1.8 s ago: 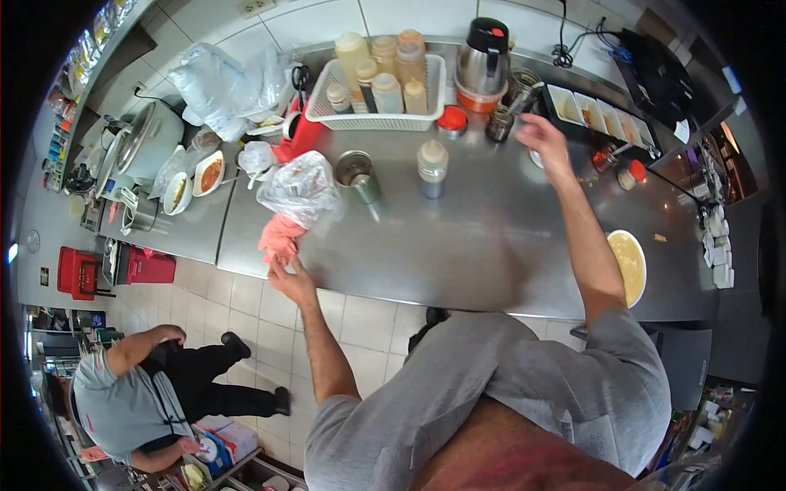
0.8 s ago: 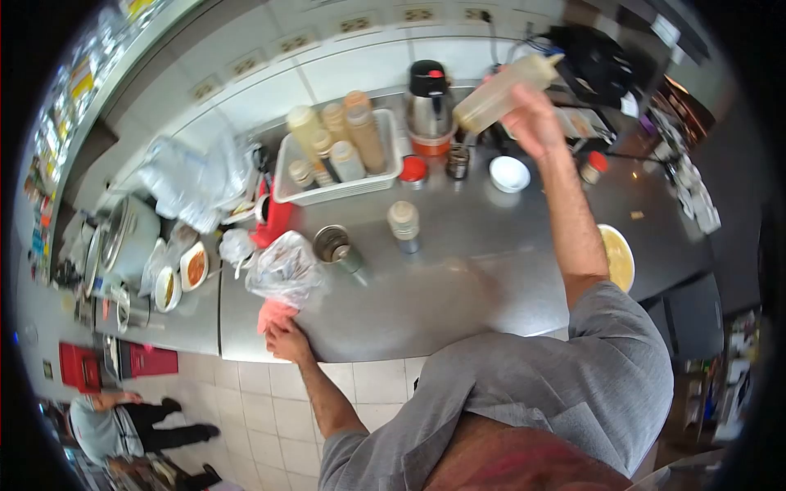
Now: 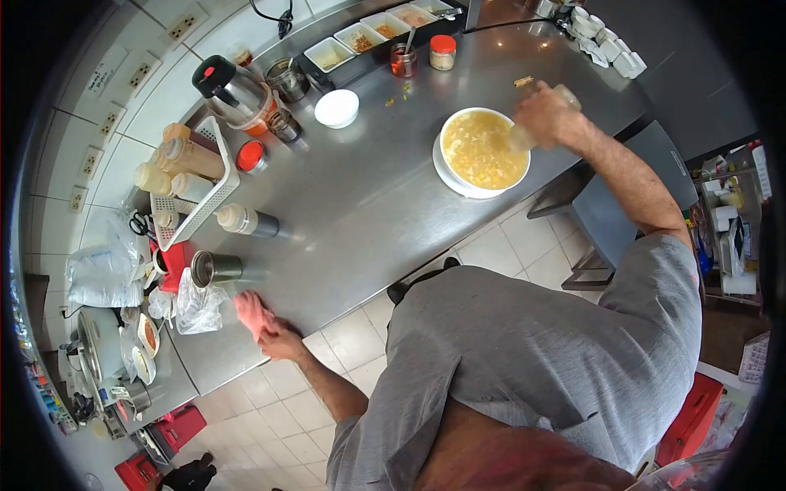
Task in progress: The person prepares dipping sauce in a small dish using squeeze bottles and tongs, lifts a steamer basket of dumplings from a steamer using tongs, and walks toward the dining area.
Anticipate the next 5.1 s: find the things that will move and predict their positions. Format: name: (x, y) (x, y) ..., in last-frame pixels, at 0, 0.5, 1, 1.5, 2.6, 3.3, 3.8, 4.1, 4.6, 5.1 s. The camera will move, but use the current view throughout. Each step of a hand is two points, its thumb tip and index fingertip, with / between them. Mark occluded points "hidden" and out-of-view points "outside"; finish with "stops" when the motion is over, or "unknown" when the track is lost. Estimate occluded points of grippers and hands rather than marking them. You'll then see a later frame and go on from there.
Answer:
pink cloth: (254, 313) (273, 298) (274, 292) (281, 295) stops
squeeze bottle of pale yellow liquid: (543, 117) (540, 121) (466, 119) (172, 163) hidden hidden hidden hidden hidden hidden
left hand: (271, 319)/(265, 327) (290, 301)/(288, 316) (290, 299)/(286, 306) (338, 383)/(320, 391) (500, 417)/(501, 415) (566, 400)/(569, 391) (583, 398)/(583, 392) (617, 399)/(617, 395) (605, 411)/(603, 408) (622, 415)/(621, 413)
right hand: (547, 139)/(526, 122) (548, 138)/(535, 127) (480, 145)/(450, 115) (175, 184)/(170, 162) (286, 400)/(270, 390) outside outside outside outside outside

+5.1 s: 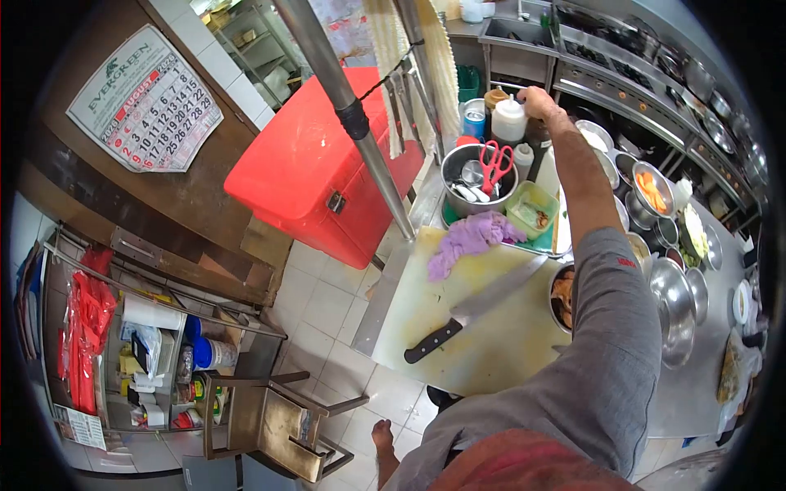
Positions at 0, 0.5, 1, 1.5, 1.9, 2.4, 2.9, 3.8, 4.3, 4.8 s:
squeeze bottle of dark red sauce: hidden hidden (561, 69) (560, 474) outside outside outside outside hidden hidden
left hand: (390, 421)/(389, 423) (401, 429)/(398, 435) (316, 395)/(317, 393) (489, 426)/(506, 374) outside outside outside outside/(442, 487) outside outside
right hand: (528, 110)/(520, 97) (525, 116)/(519, 109) (567, 56)/(565, 41) (571, 474)/(583, 439) outside outside unknown

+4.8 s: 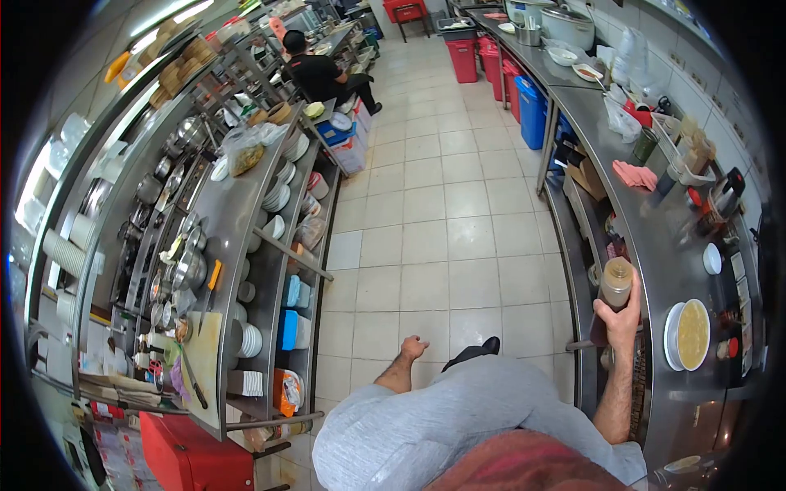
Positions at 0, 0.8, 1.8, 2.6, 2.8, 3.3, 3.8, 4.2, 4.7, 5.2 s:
squeeze bottle of dark red sauce: (612, 298) (727, 316) (708, 363) (707, 366) (704, 352) (713, 353) (700, 302) (437, 239) (268, 265) (186, 297)
left hand: (429, 343)/(418, 338) (487, 294)/(478, 288) (513, 309)/(504, 301) (506, 319)/(496, 311) (512, 317)/(502, 310) (503, 330)/(492, 323) (478, 319)/(468, 312) (388, 289)/(377, 270) (286, 274)/(266, 264) (194, 292)/(182, 297)
right hand: (602, 304)/(628, 264) (724, 314)/(746, 292) (699, 378)/(714, 347) (698, 381)/(712, 352) (696, 367)/(710, 338) (709, 359)/(720, 346) (698, 294)/(721, 280) (429, 252)/(434, 211) (271, 275)/(255, 255) (217, 272)/(204, 262)

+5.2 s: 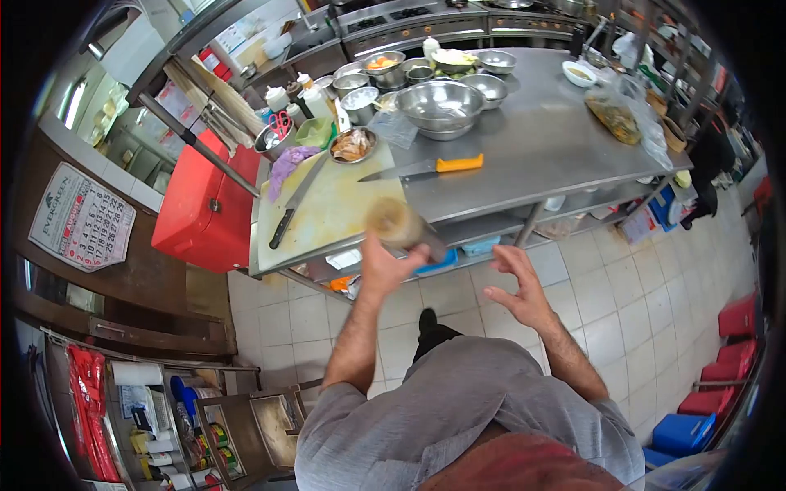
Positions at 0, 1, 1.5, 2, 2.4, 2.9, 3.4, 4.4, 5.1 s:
squeeze bottle of dark red sauce: (403, 230) (280, 76) hidden hidden hidden hidden hidden hidden hidden
left hand: (425, 249)/(397, 215) (286, 72)/(272, 70) unknown
right hand: (485, 298)/(492, 250) (490, 213)/(501, 206) unknown

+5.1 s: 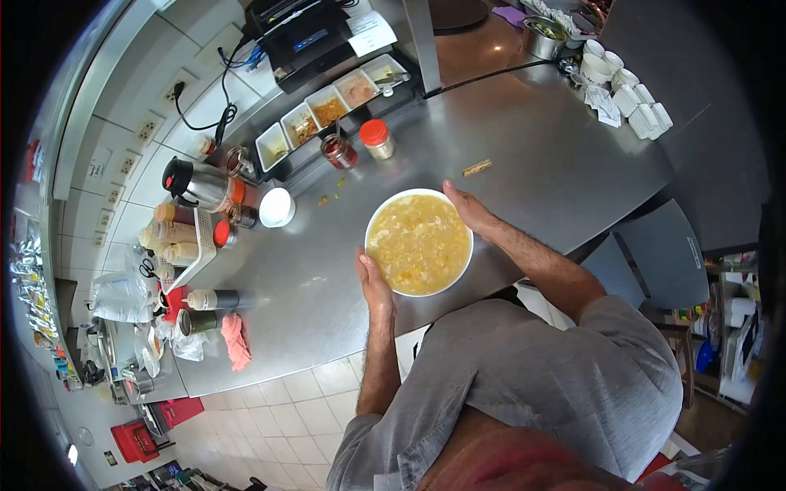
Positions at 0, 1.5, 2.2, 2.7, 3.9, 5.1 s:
pink cloth: (235, 341) (235, 341) (235, 341) (235, 341) (233, 336) (318, 267)
white bowl of yellow soup on a plate: (419, 243) (479, 52) stops
left hand: (363, 255)/(363, 246) (448, 42)/(448, 48) (462, 62)/(440, 63) (387, 198)/(368, 206) (225, 357)/(218, 368) (305, 272)/(306, 256)
right hand: (446, 182)/(435, 198) (495, 24)/(486, 39) (513, 35)/(508, 41) (562, 64)/(568, 60) (457, 208)/(456, 192) (332, 306)/(321, 281)

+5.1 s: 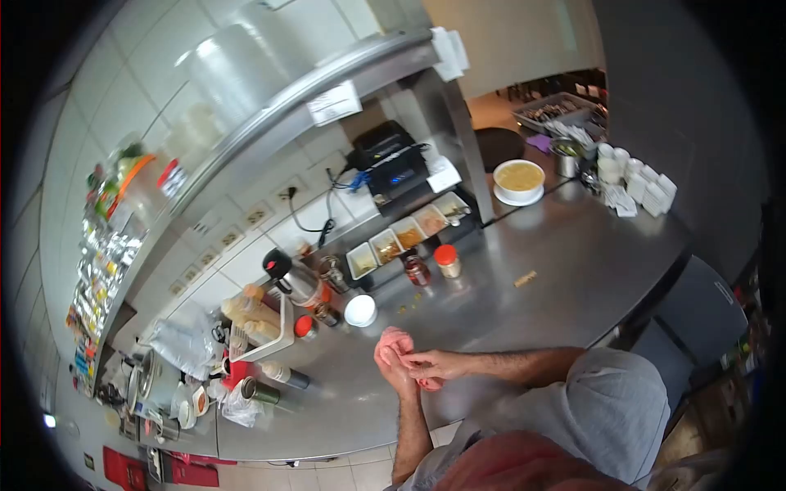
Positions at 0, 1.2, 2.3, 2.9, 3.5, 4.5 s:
pink cloth: (400, 350) (446, 360) (448, 374) (448, 374) (448, 374) (442, 363)
white paper order ticket: (333, 103) (385, 80) (496, 327) (497, 332) hidden (398, 122)
left hand: (392, 349)/(392, 340) (462, 364)/(444, 362) (517, 350)/(504, 337) (524, 355)/(513, 344) unknown
right hand: (414, 371)/(404, 356) (409, 96)/(399, 71) (505, 324)/(498, 312) (509, 336)/(507, 333) (507, 327)/(507, 324) (420, 108)/(415, 104)

